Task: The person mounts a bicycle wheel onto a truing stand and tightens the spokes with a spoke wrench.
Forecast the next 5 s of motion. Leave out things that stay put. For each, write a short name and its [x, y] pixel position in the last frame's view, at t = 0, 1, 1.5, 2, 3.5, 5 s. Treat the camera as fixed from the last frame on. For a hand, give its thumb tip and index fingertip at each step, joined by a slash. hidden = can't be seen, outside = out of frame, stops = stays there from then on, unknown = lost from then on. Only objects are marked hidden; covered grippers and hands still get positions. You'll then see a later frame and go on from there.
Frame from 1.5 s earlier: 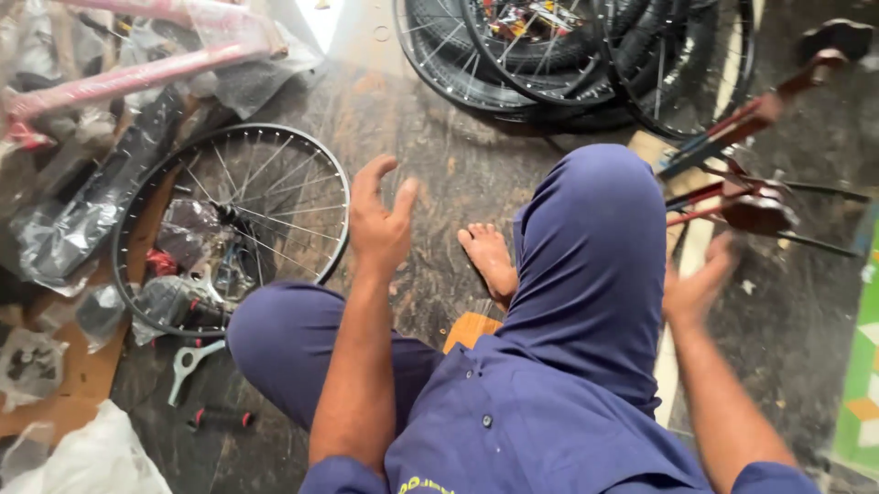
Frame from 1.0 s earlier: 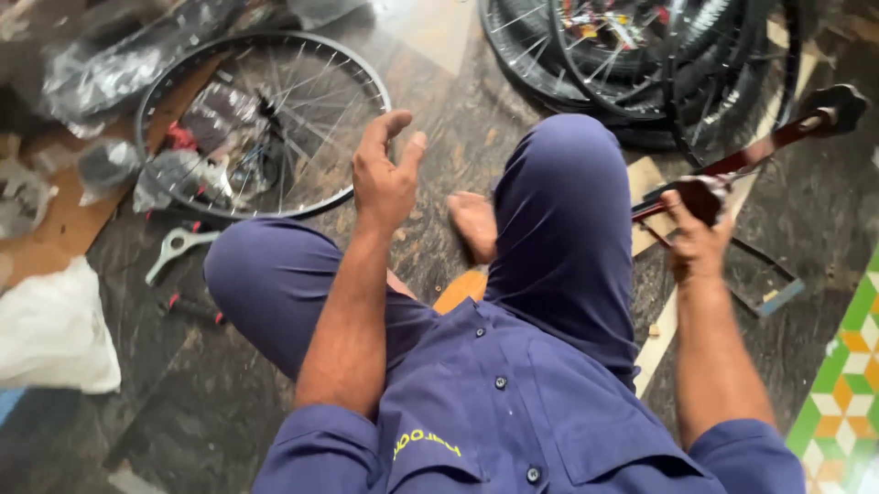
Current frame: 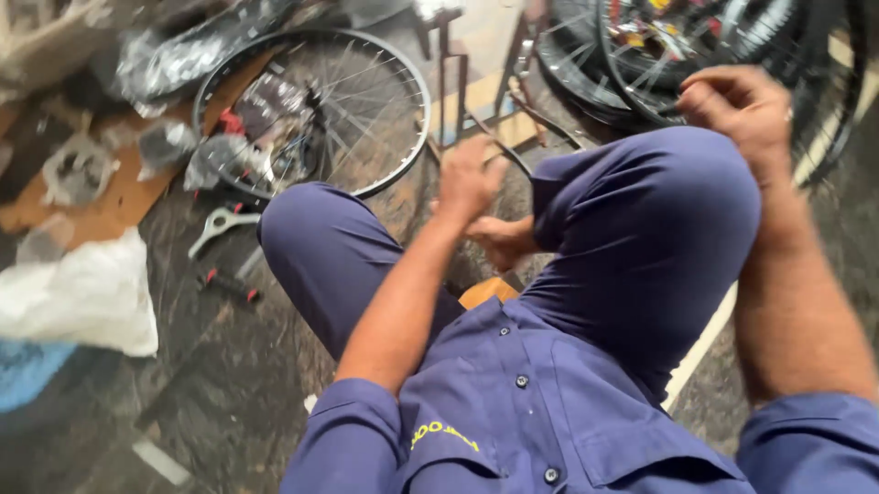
red-brown metal truing stand with wooden base: [488, 96] [538, 154] [535, 182] [544, 181] [545, 172] [565, 237]
black spoked bicycle wheel: [813, 75] [813, 75] [813, 75] [813, 75] outside outside
left hand: [503, 164]/[491, 140] [533, 282]/[510, 261] [490, 110]/[475, 98] [385, 174]/[375, 177] [468, 131]/[439, 111] [825, 16]/outside
right hand: [690, 88]/[695, 83] [678, 99]/[674, 74] [651, 96]/[638, 105] [666, 92]/[651, 95] [797, 127]/[864, 104] outside

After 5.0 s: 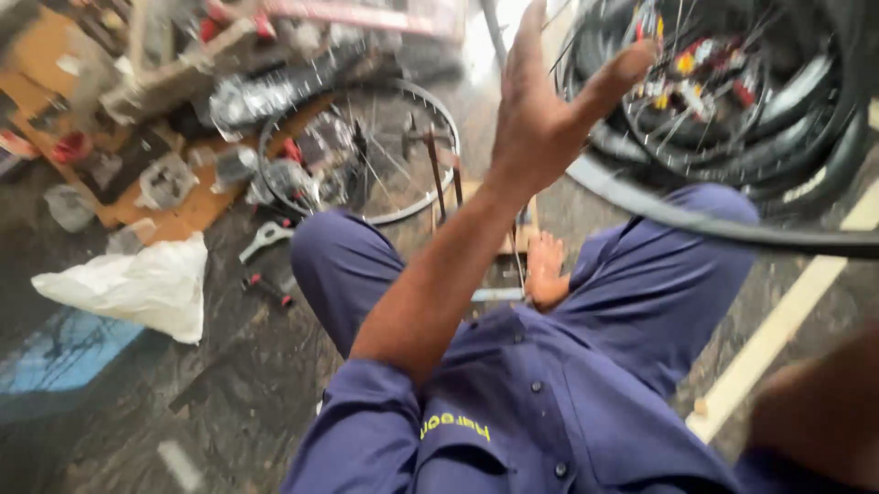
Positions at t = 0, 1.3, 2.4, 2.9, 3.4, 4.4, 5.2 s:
red-brown metal truing stand with wooden base: [474, 213] [474, 213] [474, 213] [474, 213] [495, 199] [525, 200] [531, 210]
black spoked bicycle wheel: [714, 75] [529, 174] [523, 168] [513, 170] [516, 174] [508, 177] [505, 174]
left hand: [629, 78]/[533, 6] [510, 200]/[502, 185] [508, 195]/[500, 183] [502, 195]/[499, 182] [499, 197]/[493, 187] [492, 199]/[491, 192] [492, 196]/[490, 190]
right hand: [792, 157]/[807, 146] [508, 214]/[507, 193] [510, 209]/[513, 188] [502, 212]/[497, 196] [592, 195]/[586, 149] [592, 192]/[595, 156] [624, 151]/[601, 173]

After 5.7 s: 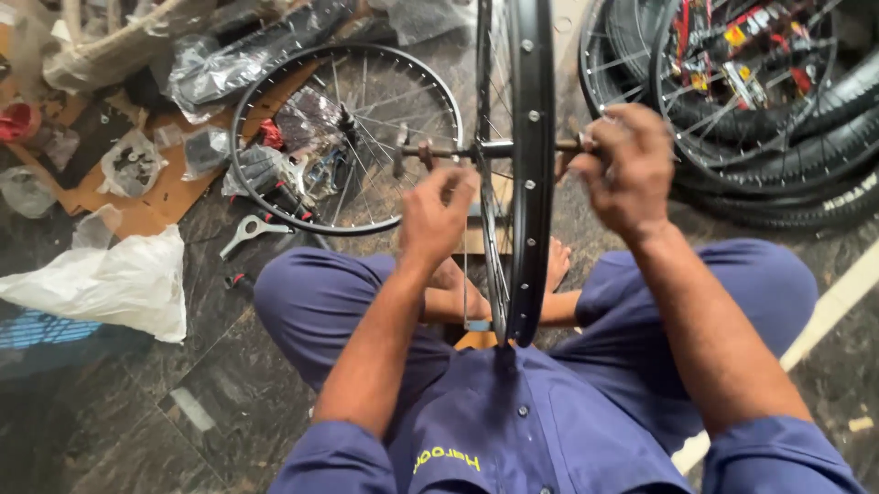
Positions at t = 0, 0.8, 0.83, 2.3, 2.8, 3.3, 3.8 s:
left hand: [471, 178]/[465, 175] [438, 84]/[409, 77] [437, 87]/[410, 80] [473, 120]/[457, 102] [476, 125]/[455, 98] [435, 129]/[412, 116] [441, 110]/[423, 99]
right hand: [577, 158]/[597, 136] [563, 122]/[578, 124] [564, 121]/[577, 121] [545, 148]/[565, 101] [566, 162]/[566, 113] [557, 106]/[560, 104] [572, 96]/[586, 97]

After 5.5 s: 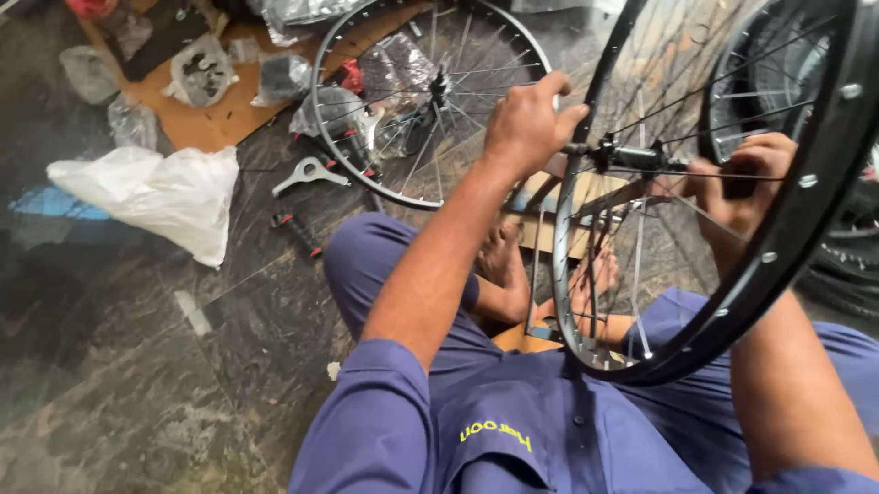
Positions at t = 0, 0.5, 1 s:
red-brown metal truing stand with wooden base: [577, 213] [558, 201] [550, 207]
left hand: [585, 107]/[570, 87] [550, 101]/[536, 91] [547, 105]/[529, 88]
right hand: [731, 141]/[746, 151] [681, 162]/[681, 163] [672, 136]/[678, 136]

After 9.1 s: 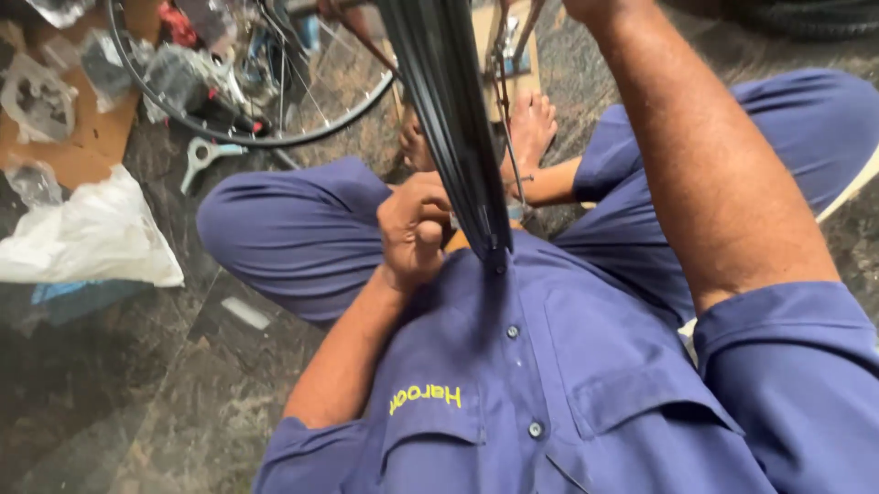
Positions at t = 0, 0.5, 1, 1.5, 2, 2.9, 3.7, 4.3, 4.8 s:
black spoked bicycle wheel: [446, 82] [387, 69] [380, 74] [382, 75] [381, 71] [283, 46] outside [340, 31] outside
left hand: [443, 229]/[463, 203] [487, 234]/[477, 225] [485, 228]/[476, 221] [482, 229]/[474, 226] [480, 226]/[474, 224] [422, 143]/[417, 111] [458, 99]/[461, 75] [451, 114]/[442, 84] [459, 134]/[462, 120]

